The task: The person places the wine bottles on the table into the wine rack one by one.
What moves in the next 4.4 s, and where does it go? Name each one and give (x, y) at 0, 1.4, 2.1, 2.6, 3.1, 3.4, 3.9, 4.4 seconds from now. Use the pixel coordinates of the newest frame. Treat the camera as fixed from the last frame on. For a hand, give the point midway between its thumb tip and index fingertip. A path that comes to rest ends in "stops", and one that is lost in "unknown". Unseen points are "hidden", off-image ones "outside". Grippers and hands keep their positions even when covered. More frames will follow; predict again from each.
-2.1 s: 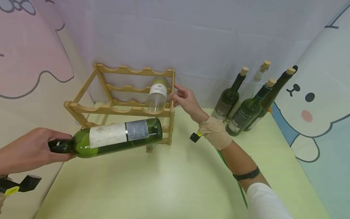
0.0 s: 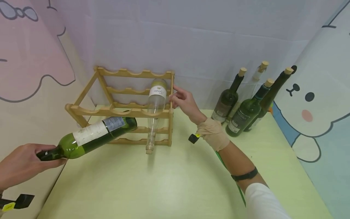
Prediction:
green wine bottle with white and grey-blue labels: (94, 137) (105, 136) (113, 131) (118, 127) (122, 124) (125, 124) stops
left hand: (61, 154) (83, 162) (96, 158) (106, 164) (114, 158) (119, 155) (123, 152) (125, 155)

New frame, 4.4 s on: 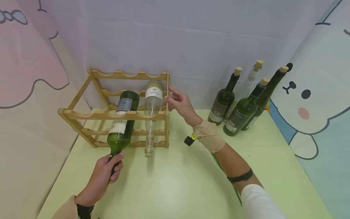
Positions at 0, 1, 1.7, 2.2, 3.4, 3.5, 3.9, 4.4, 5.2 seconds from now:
green wine bottle with white and grey-blue labels: (121, 125) (126, 111) (127, 111) stops
left hand: (121, 158) (127, 140) (128, 141) (126, 144) (111, 140) (102, 142) (117, 170) (136, 174) (142, 173)
right hand: (166, 91) (166, 91) (166, 92) (167, 91) (178, 109) (184, 116) (224, 125) (248, 118) (238, 115)

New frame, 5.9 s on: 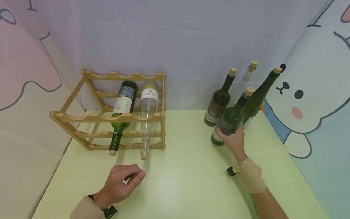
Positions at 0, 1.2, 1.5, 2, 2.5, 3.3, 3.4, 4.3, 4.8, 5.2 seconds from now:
green wine bottle with blue label and neck sticker: (230, 121) (218, 139) (219, 140) (218, 143) (215, 143) (211, 144) (210, 145) (205, 158) (191, 158) (172, 153)
left hand: (143, 176) (162, 165) (170, 157) (185, 149) (189, 158) (185, 161) (184, 161) (174, 172) (157, 170) (143, 161)
right hand: (225, 124) (219, 139) (218, 140) (216, 141) (213, 142) (207, 145) (207, 146) (233, 128) (229, 122) (211, 119)

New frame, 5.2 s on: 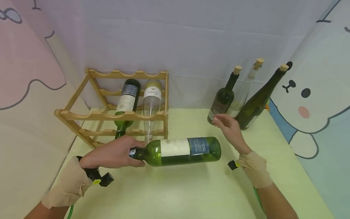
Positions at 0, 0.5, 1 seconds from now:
green wine bottle with blue label and neck sticker: (175, 151) (156, 143) (140, 139)
left hand: (146, 159) (128, 150) (114, 146)
right hand: (214, 118) (190, 109) (172, 93)

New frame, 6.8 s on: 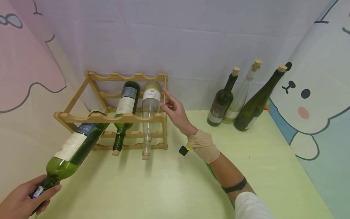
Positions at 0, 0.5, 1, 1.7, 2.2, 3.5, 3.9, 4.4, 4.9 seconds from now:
green wine bottle with blue label and neck sticker: (74, 148) (83, 142) (88, 134) (92, 126) (95, 121) (101, 113) stops
left hand: (59, 186) (77, 175) (80, 169) (88, 159) (91, 152) (98, 138) (97, 146) (97, 145) (62, 139)
right hand: (161, 96) (162, 96) (162, 96) (162, 96) (162, 96) (162, 96) (162, 96) (162, 96) (206, 116)

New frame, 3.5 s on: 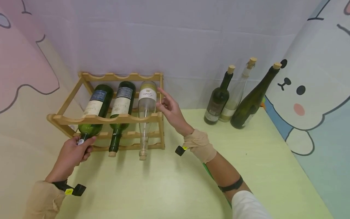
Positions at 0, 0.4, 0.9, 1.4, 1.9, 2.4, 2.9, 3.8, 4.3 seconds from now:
tall tapered dark olive wine bottle: (252, 102) (252, 102) (252, 102) (252, 102) (252, 102) (252, 102) (252, 102) (250, 119) (232, 132)
left hand: (94, 139) (93, 147) (93, 146) (57, 142) (93, 114) (174, 119) (207, 137) (199, 142) (199, 130)
right hand: (157, 95) (157, 95) (157, 96) (203, 115) (264, 107) (252, 102) (242, 108) (240, 128) (238, 134)

